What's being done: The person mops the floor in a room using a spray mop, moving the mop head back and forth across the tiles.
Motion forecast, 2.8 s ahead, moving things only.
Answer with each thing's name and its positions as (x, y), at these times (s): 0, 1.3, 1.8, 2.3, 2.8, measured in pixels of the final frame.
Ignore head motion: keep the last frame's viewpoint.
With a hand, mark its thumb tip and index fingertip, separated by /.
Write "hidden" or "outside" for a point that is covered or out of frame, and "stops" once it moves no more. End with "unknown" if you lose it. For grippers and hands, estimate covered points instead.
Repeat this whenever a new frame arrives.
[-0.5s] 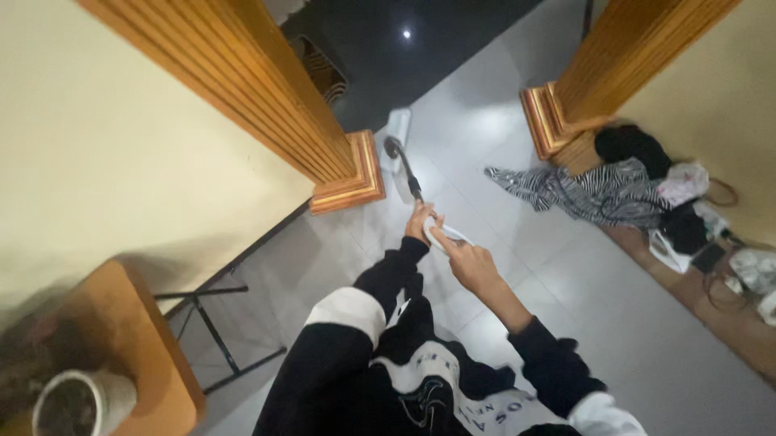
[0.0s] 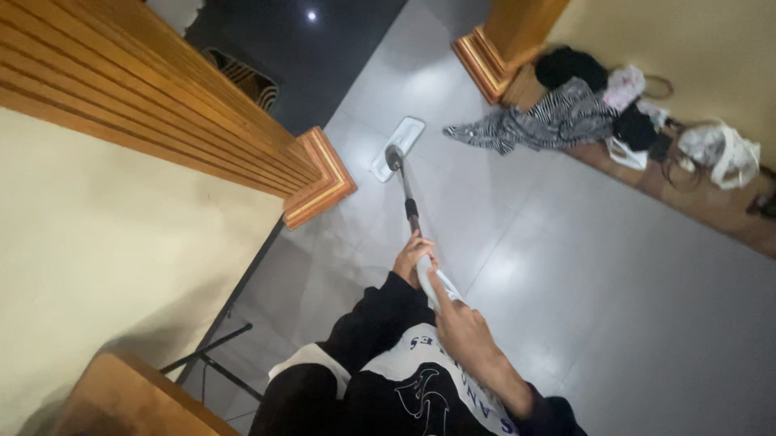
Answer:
spray mop with flat white head: (411, 208) (477, 214) (590, 324) (674, 348) (720, 342)
left hand: (433, 258)/(430, 257) (499, 269)/(496, 250) (591, 369)/(592, 355) (633, 385)/(641, 377) (674, 371)/(685, 361)
right hand: (438, 310)/(435, 267) (516, 317)/(532, 274) outside outside outside

